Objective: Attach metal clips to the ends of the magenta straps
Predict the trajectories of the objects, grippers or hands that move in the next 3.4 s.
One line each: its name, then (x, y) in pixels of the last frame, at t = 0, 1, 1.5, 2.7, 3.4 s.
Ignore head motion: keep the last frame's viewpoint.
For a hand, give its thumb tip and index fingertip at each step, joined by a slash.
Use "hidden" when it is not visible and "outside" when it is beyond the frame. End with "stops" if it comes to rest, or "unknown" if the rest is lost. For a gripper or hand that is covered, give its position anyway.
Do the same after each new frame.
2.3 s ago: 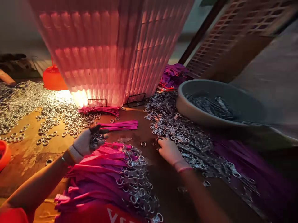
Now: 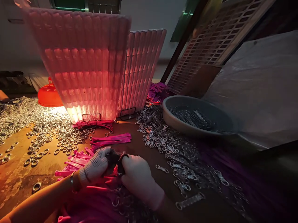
magenta strap: hidden (108, 157) (105, 161) (99, 189) (101, 170)
metal clip: (119, 165) (116, 148) hidden (118, 161) (125, 167)
left hand: (121, 154)/(115, 161) (108, 146)/(107, 147) (99, 140)/(102, 141) (111, 163)/(113, 168) (93, 160)/(95, 156)
right hand: (123, 170)/(121, 168) (118, 149)/(118, 150) unknown

